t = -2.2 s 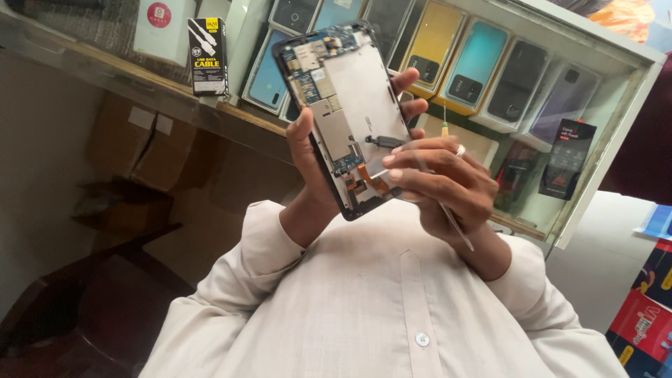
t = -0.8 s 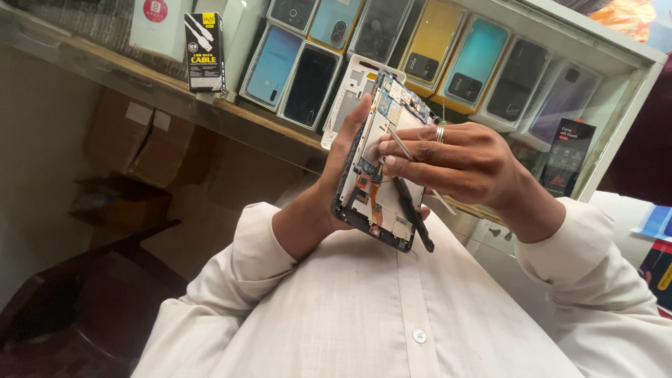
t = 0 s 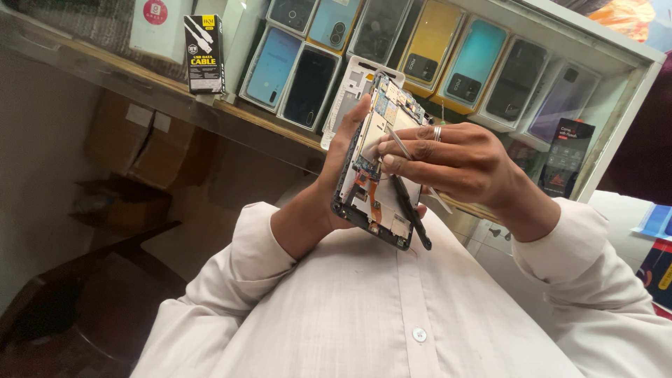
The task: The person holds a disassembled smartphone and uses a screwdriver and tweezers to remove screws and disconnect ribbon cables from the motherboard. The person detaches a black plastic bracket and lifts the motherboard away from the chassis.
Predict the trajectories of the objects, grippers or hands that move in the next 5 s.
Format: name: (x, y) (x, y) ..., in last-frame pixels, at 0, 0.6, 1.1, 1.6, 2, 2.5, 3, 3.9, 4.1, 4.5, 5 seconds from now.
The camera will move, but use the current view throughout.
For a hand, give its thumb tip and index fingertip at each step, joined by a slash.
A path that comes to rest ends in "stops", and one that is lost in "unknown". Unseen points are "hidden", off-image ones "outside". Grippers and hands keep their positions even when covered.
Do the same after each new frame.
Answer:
disassembled black smartphone: (382, 160) (383, 164) (381, 162) (379, 160) (379, 161) (379, 160) (358, 122) (332, 111) (327, 112) (320, 107) (321, 105)
metal tweezers: (418, 169) (415, 168) (416, 167) (416, 169) (415, 167) (417, 167) (508, 161) (406, 174) (384, 178) (373, 173) (374, 173)
left hand: (361, 97)/(430, 128) (364, 103)/(431, 130) (363, 99)/(431, 127) (361, 100)/(428, 126) (362, 99)/(430, 128) (362, 99)/(430, 127) (309, 90)/(397, 81) (311, 146)/(363, 57) (303, 155)/(356, 57) (294, 139)/(348, 48) (296, 141)/(351, 46)
right hand: (400, 179)/(387, 164) (395, 175)/(382, 164) (398, 173)/(386, 164) (399, 177)/(386, 166) (397, 174)/(386, 163) (398, 174)/(388, 161) (542, 163)/(476, 132) (410, 180)/(412, 167) (391, 187)/(395, 177) (381, 182)/(385, 178) (380, 180)/(385, 183)

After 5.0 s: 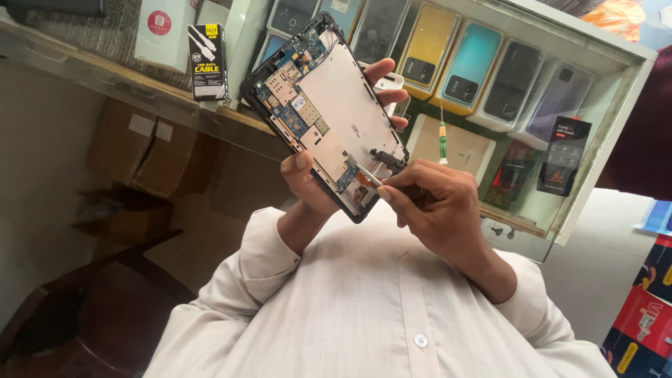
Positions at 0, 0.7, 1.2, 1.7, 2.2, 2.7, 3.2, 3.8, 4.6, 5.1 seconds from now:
disassembled black smartphone: (326, 117) (325, 123) (326, 123) (327, 124) (347, 127) (372, 147) (379, 145) stops
metal tweezers: (376, 182) (372, 182) (370, 179) (371, 178) (445, 183) (472, 123) (448, 66) (423, 55) (416, 72) (418, 86)
left hand: (302, 152)/(353, 61) (301, 154)/(348, 68) (302, 153)/(349, 66) (303, 154)/(348, 67) (303, 138)/(379, 76) (297, 122)/(410, 117) (309, 107)/(421, 113) (314, 108)/(419, 101) (319, 110)/(420, 104) (321, 109)/(420, 105)
right hand: (381, 188)/(386, 191) (377, 191)/(386, 182) (374, 187)/(387, 181) (378, 186)/(386, 184) (435, 174)/(423, 164) (433, 120)/(440, 108) (406, 108)/(425, 47) (400, 87)/(413, 44) (408, 85)/(413, 54) (408, 80)/(415, 56)

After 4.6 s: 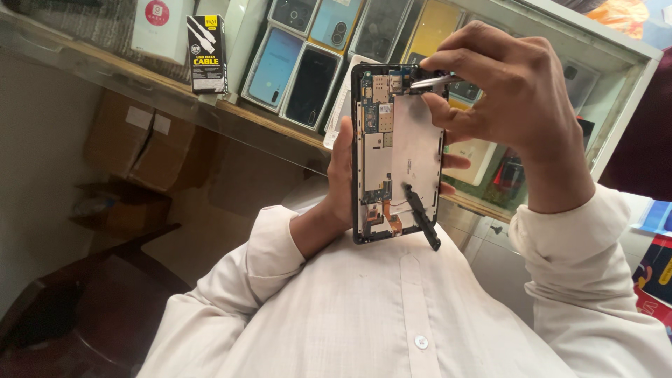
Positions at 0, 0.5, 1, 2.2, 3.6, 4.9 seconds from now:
disassembled black smartphone: (399, 151) (399, 150) (398, 151) (396, 155) (469, 197) (469, 216)
metal tweezers: (436, 81) (436, 94) (430, 102) (506, 157) hidden hidden
left hand: (341, 115)/(437, 111) (342, 114)/(436, 112) (344, 112)/(436, 114) (342, 122)/(434, 117) (421, 135)/(527, 153) (453, 144)/(489, 179)
right hand: (427, 92)/(433, 64) (428, 88)/(435, 66) (428, 88)/(428, 65) (505, 159)/(511, 145) (554, 181)/(557, 173) (543, 241)/(545, 222)

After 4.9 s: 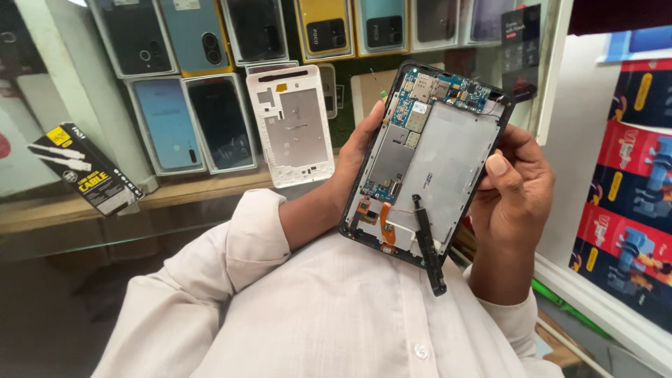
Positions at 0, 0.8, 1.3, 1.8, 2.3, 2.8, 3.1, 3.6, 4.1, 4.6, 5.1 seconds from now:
disassembled black smartphone: (425, 163) (411, 135) (413, 126) (416, 127) (415, 127) (424, 134) (417, 129) (414, 129) (409, 125) (406, 125) (400, 120)
left hand: (380, 102)/(428, 117) (374, 76)/(454, 93) (373, 73)/(453, 83) (379, 78)/(458, 88) (378, 75)/(459, 84) (391, 85)/(467, 96) (380, 81)/(458, 87) (377, 79)/(454, 84) (370, 72)/(452, 82) (367, 72)/(451, 81) (360, 75)/(436, 79)
right hand: (496, 158)/(493, 134) (386, 304)/(383, 289) (306, 315)/(310, 306) (296, 327)/(305, 310) (313, 312)/(317, 298) (306, 327)/(311, 320) (325, 302)/(329, 295) (319, 301)/(323, 294) (294, 305)/(301, 297) (286, 307)/(292, 299) (347, 253)/(338, 243)

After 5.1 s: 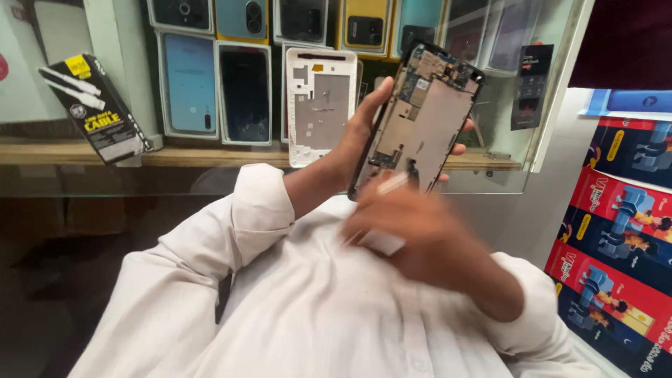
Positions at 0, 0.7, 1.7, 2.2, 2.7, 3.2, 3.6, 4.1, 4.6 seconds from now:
disassembled black smartphone: (415, 128) (422, 160) (418, 145) (415, 149) (417, 152) (419, 149) (419, 151) (421, 150) (419, 145)
left hand: (385, 78)/(453, 95) (409, 113)/(464, 127) (406, 98)/(463, 121) (406, 103)/(461, 117) (409, 104)/(468, 122) (407, 100)/(471, 118) (400, 95)/(471, 117) (403, 101)/(471, 115) (393, 92)/(462, 113)
right hand: (355, 247)/(348, 235) (453, 114)/(461, 72) (452, 73)/(449, 50) (461, 60)/(453, 68) (464, 65)/(452, 77) (463, 63)/(451, 69) (459, 61)/(448, 69) (462, 62)/(451, 64) (449, 103)/(457, 62)

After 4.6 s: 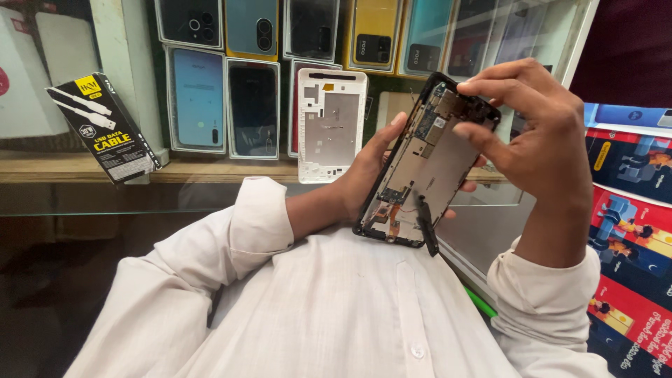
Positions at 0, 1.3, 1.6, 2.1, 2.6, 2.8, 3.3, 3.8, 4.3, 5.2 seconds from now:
disassembled black smartphone: (426, 163) (426, 165) (419, 167) (398, 165) (380, 170) (377, 171) (376, 174) (377, 174) (379, 172) (382, 171)
left hand: (401, 110)/(466, 130) (401, 111)/(468, 134) (402, 107)/(471, 136) (409, 90)/(473, 154) (399, 93)/(454, 163) (398, 96)/(451, 163) (401, 103)/(447, 169) (402, 105)/(445, 171) (405, 93)/(432, 129) (405, 96)/(455, 164)
right hand: (457, 124)/(467, 87) (477, 116)/(489, 98) (481, 114)/(489, 110) (479, 139)/(476, 127) (473, 155)/(460, 142) (470, 163)/(457, 147) (456, 174)/(450, 155) (453, 176)/(453, 156) (459, 165)/(462, 153) (455, 164)/(474, 142)

